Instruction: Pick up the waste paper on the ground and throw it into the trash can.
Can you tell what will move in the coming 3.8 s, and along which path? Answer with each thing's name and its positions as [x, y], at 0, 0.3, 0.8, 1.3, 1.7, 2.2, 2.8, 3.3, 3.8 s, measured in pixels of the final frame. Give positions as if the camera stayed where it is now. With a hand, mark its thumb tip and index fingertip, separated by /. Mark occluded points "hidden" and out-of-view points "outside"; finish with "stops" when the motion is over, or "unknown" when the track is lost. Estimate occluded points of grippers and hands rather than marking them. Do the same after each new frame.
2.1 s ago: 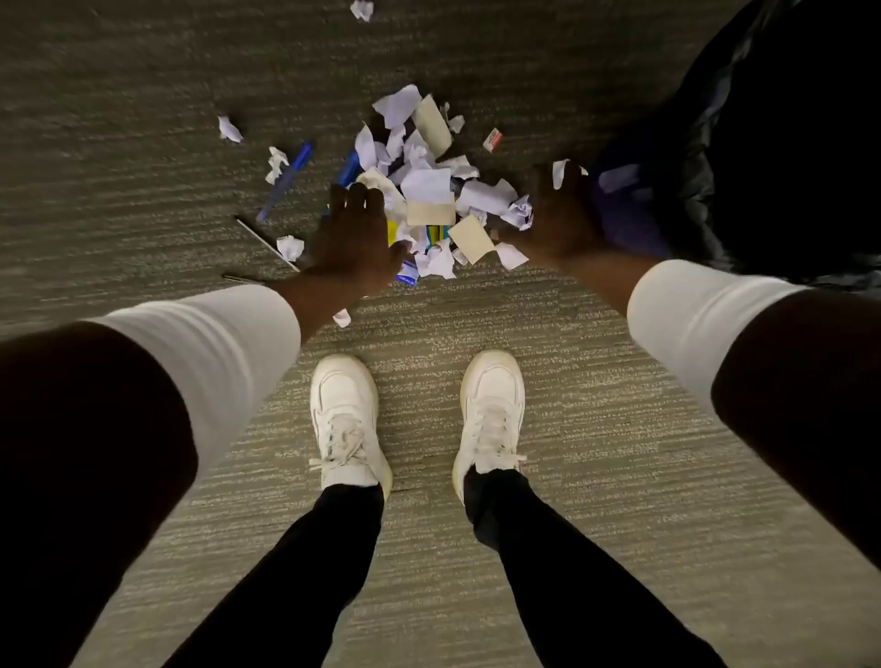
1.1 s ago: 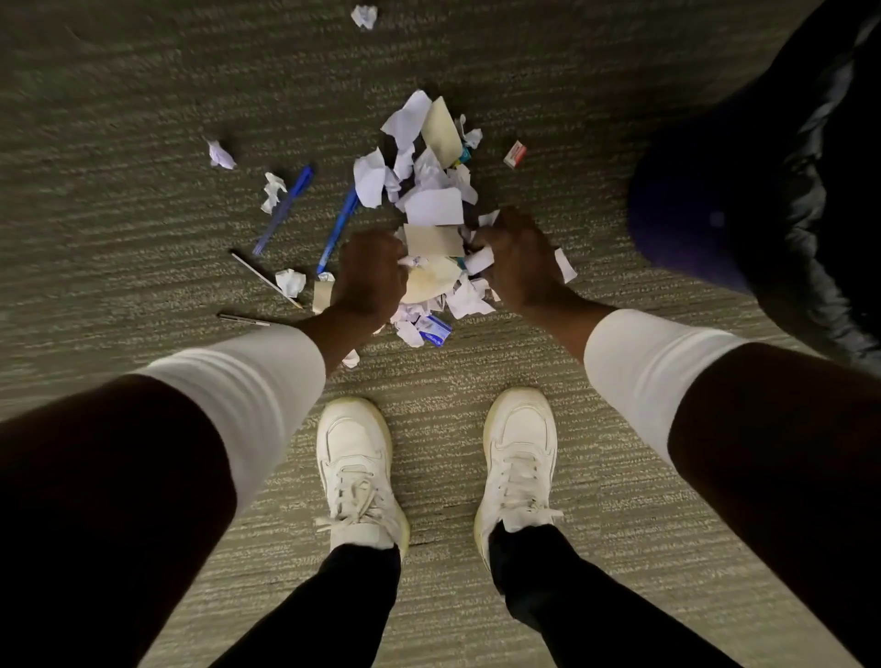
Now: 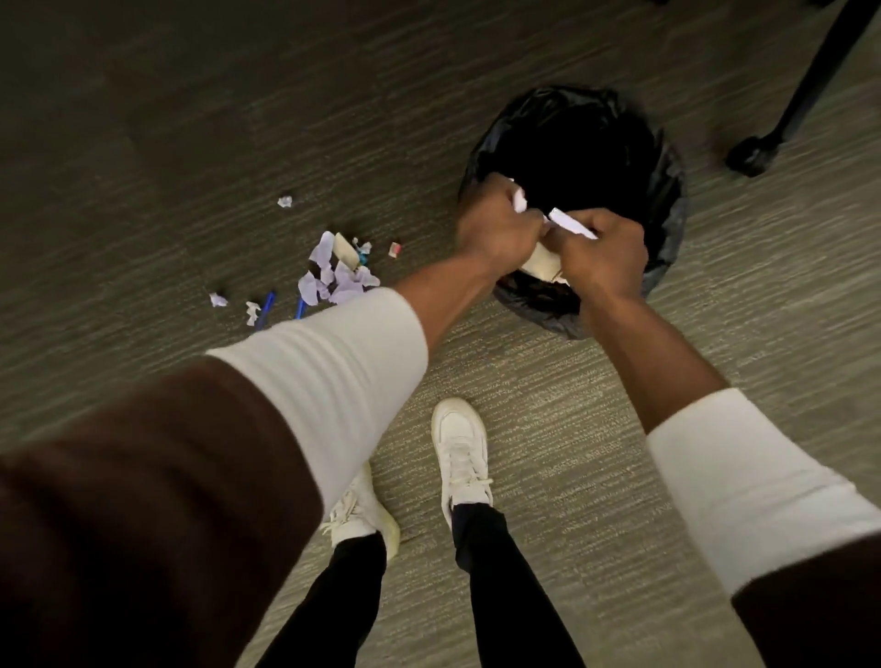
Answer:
bunch of beige cardboard scraps: [349, 321] [349, 321] [349, 321] [349, 321] [353, 331] [337, 354] [321, 358] [433, 294] [553, 228]
bunch of white paper scraps: hidden hidden [392, 310] [392, 310] [386, 315] [373, 324] [410, 344] [495, 300] [580, 247]
left hand: [539, 212]/[526, 210] [583, 190]/[546, 181] [359, 346]/[355, 356] [359, 375]/[340, 313] [349, 353]/[362, 316] [335, 365]/[338, 341] [331, 369]/[327, 344] [450, 313]/[442, 288] [560, 257]/[501, 211]
right hand: [545, 222]/[556, 218] [578, 219]/[582, 216] [416, 332]/[425, 314] [394, 362]/[414, 302] [374, 362]/[371, 309] [383, 348]/[367, 332] [416, 349]/[404, 341] [482, 303]/[479, 290] [592, 216]/[599, 231]

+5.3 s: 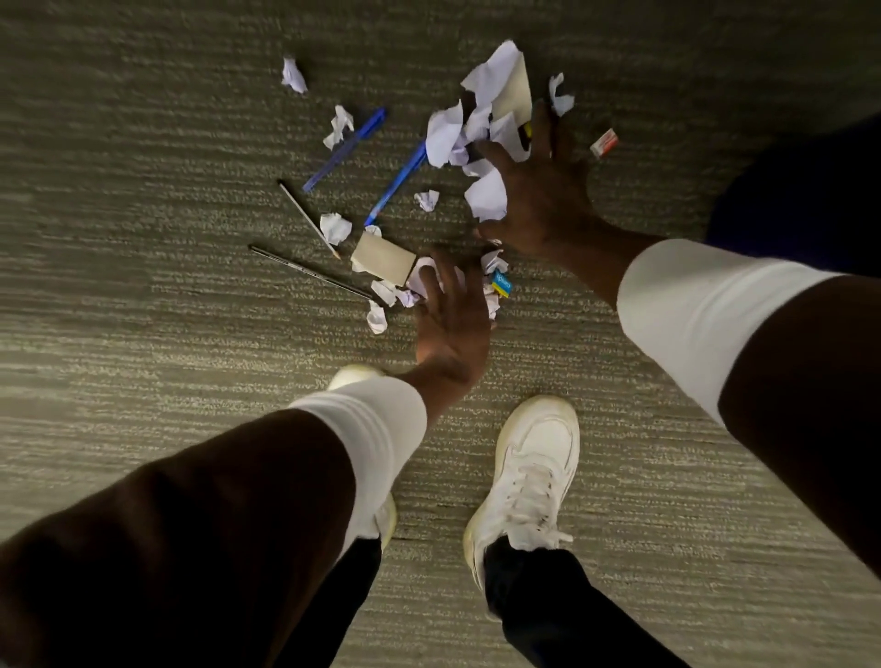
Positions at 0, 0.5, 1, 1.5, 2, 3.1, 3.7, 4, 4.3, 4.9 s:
blue and white wrapper: hidden hidden [468, 300] [769, 219] hidden hidden hidden hidden hidden hidden
bunch of torn white paper: [493, 176] [497, 230] [571, 291] [790, 323] outside hidden hidden hidden hidden hidden
bunch of small crumpled papers: hidden hidden [518, 192] [518, 192] [518, 192] [518, 192] [514, 243] [544, 265] [552, 282] [625, 323]
small white paper scrap: hidden [454, 246] [454, 246] [454, 246] [454, 246] [454, 246] [472, 289] [481, 310] [481, 316] [465, 323]
left hand: [492, 317]/[462, 255] [430, 314]/[449, 271] [454, 317]/[456, 298] [717, 243]/[703, 200] outside [497, 347]/[461, 256] [454, 312]/[468, 280] [450, 319]/[469, 288] [450, 322]/[472, 291] [440, 332]/[450, 313]
right hand: [474, 231]/[481, 144] [521, 235]/[502, 209] [569, 313]/[574, 282] [769, 342]/[822, 322] outside [557, 338]/[570, 234] [516, 299]/[506, 265] [551, 301]/[537, 268] [552, 318]/[534, 272] [528, 319]/[512, 302]

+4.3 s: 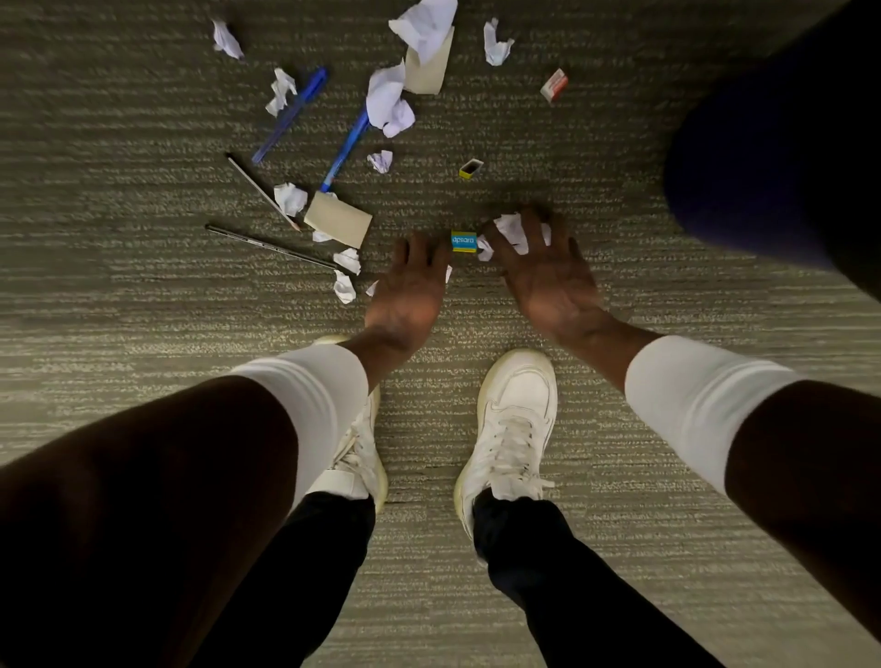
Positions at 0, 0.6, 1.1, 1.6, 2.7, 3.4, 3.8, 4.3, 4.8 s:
blue and yellow eraser sleeve: [464, 242] [464, 242] [464, 242] [464, 242] [464, 242] [446, 241] [415, 280] [435, 291] [459, 305]
rectangular cardboard piece: [337, 220] [337, 220] [337, 220] [337, 220] [337, 220] [342, 215] [373, 275] [416, 261] [490, 237]
bunch of small crumpled papers: [515, 233] [581, 261] [690, 307] outside hidden hidden hidden hidden hidden
small white paper scrap: [447, 274] [430, 281] [597, 246] outside hidden hidden hidden hidden hidden
left hand: [417, 283]/[436, 250] [406, 292]/[414, 273] [597, 256]/[592, 263] outside [381, 294]/[357, 224] [372, 316]/[364, 203] [359, 309]/[365, 259] [363, 302]/[390, 279] [360, 323]/[383, 303]
right hand: [518, 270]/[496, 224] [492, 271]/[476, 256] [670, 314]/[676, 304] outside [477, 287]/[495, 199] [475, 290]/[442, 246] [452, 317]/[429, 271] [429, 299]/[414, 274] [475, 317]/[456, 293]

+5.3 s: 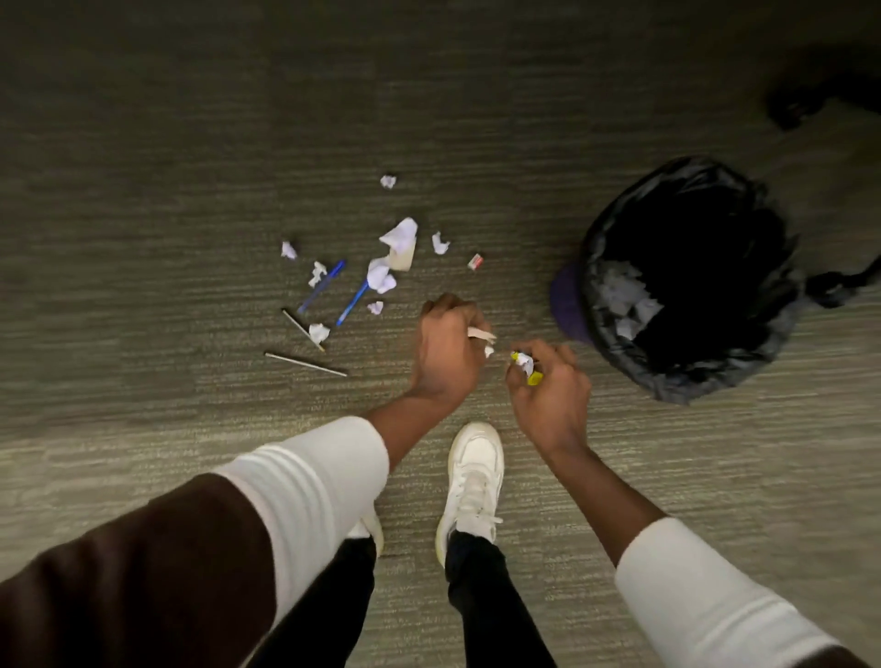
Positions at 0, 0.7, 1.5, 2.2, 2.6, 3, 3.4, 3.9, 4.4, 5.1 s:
torn beige cardboard piece: [402, 256] [402, 256] [402, 256] [402, 256] [402, 256] [416, 247] [406, 253] [422, 260] [464, 317] hidden
large white paper scrap: [399, 234] [399, 234] [399, 234] [411, 231] [447, 260] [432, 268] [419, 274] [426, 278] [471, 340] hidden
folded white paper scrap: [380, 275] [380, 275] [380, 275] [382, 287] [381, 306] [384, 312] [387, 319] [391, 327] [418, 319] hidden
small curled paper scrap: [439, 244] [439, 244] [439, 244] [438, 261] [438, 270] hidden hidden hidden [429, 292] [429, 292]
left hand: [476, 344]/[486, 336] [659, 293]/[651, 282] [379, 341]/[373, 309] [375, 308]/[389, 292] [378, 325]/[387, 314] [378, 320]/[390, 309] [380, 323]/[390, 319] [380, 332]/[387, 324] [415, 327]/[422, 324] unknown
right hand: [516, 371]/[513, 353] [698, 316]/[705, 286] [421, 311]/[438, 256] [417, 263]/[402, 241] [448, 283]/[436, 257] [423, 271]/[414, 239] [420, 277]/[421, 253] [426, 281]/[431, 276] [459, 347]/[462, 341] [698, 308]/[697, 298]

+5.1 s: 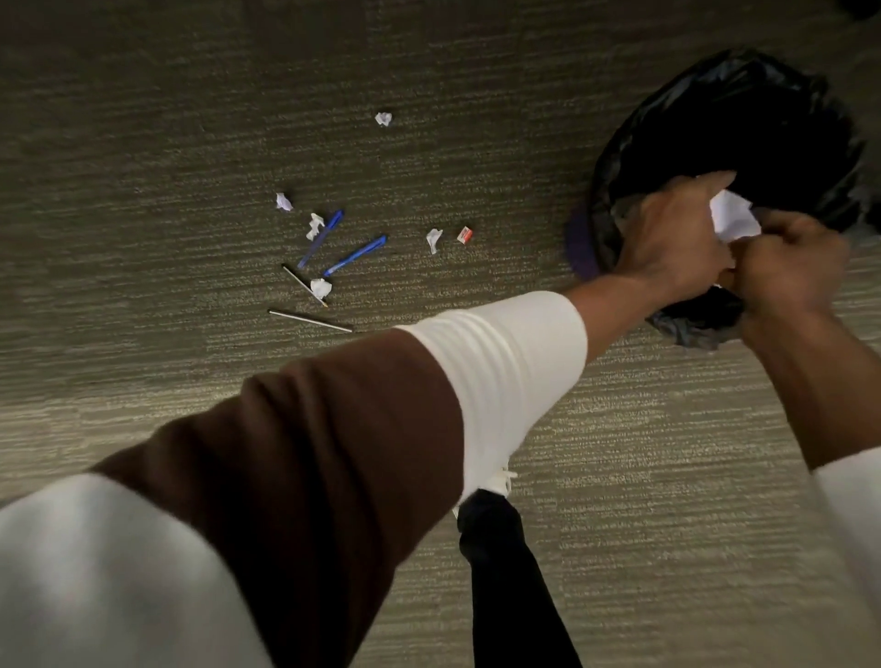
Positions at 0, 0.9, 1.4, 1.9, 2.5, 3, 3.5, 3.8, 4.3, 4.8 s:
crumpled white paper ball: [321, 288] [321, 288] [328, 285] [333, 293] [435, 259] [672, 212] hidden hidden hidden hidden
small curled paper scrap: [434, 240] [434, 240] [431, 241] [445, 278] [480, 297] [700, 253] hidden hidden hidden hidden
right hand: [734, 235]/[733, 223] [422, 282]/[446, 258] [420, 248]/[437, 230] [446, 258]/[447, 260] [485, 278]/[490, 284] [718, 238]/[722, 239] [582, 295]/[563, 285] [444, 303]/[430, 301] [374, 222]/[387, 237] [375, 159]/[365, 120]

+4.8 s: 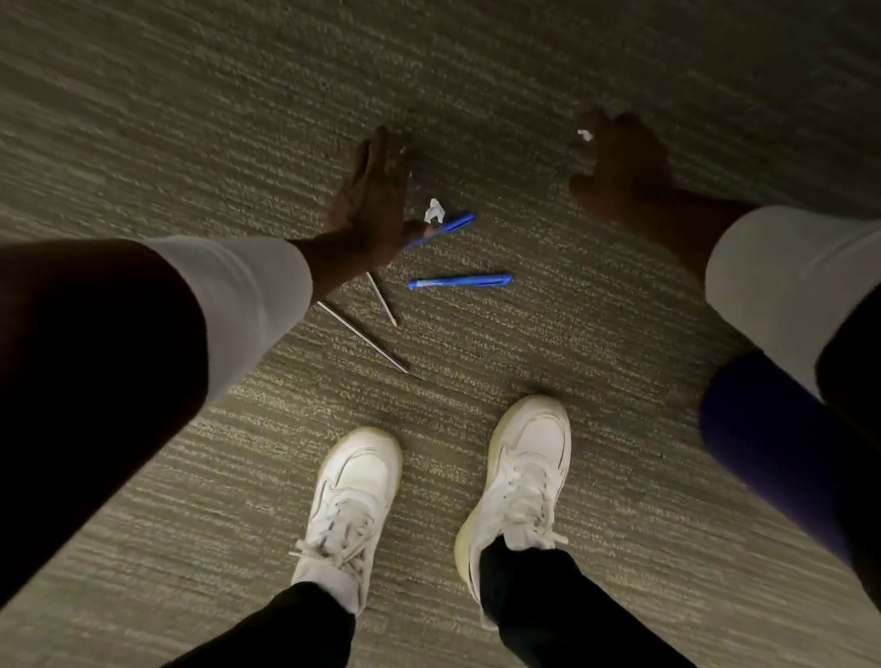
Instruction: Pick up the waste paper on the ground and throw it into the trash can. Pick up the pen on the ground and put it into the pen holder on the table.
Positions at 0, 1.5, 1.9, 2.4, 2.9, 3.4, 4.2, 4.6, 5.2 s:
bright blue pen: [461, 281] [461, 281] [461, 281] [461, 281] [461, 281] [461, 281] [455, 282] [455, 279] [435, 232]
short striped pencil: [380, 295] [380, 295] [380, 295] [380, 295] [380, 295] [380, 295] [380, 295] [380, 295] [391, 312]
long striped pencil: [362, 336] [362, 336] [362, 336] [362, 336] [362, 336] [362, 336] [376, 354] [384, 348] [393, 327]
small crumpled paper ball: [585, 134] hidden [711, 579] outside hidden hidden hidden hidden hidden
twisted white paper scrap: [434, 211] [487, 397] [628, 477] outside hidden hidden hidden hidden hidden
left hand: [430, 229]/[407, 153] [476, 408]/[488, 406] [631, 501]/[638, 503] outside outside [489, 508]/[468, 505] [354, 338]/[367, 300] [344, 352]/[361, 329] [362, 304]/[371, 297]
right hand: [570, 183]/[584, 126] [646, 442]/[631, 438] [718, 604]/[721, 599] outside outside [656, 522]/[645, 510] [490, 297]/[485, 273] [488, 278]/[480, 269] [468, 236]/[457, 219]

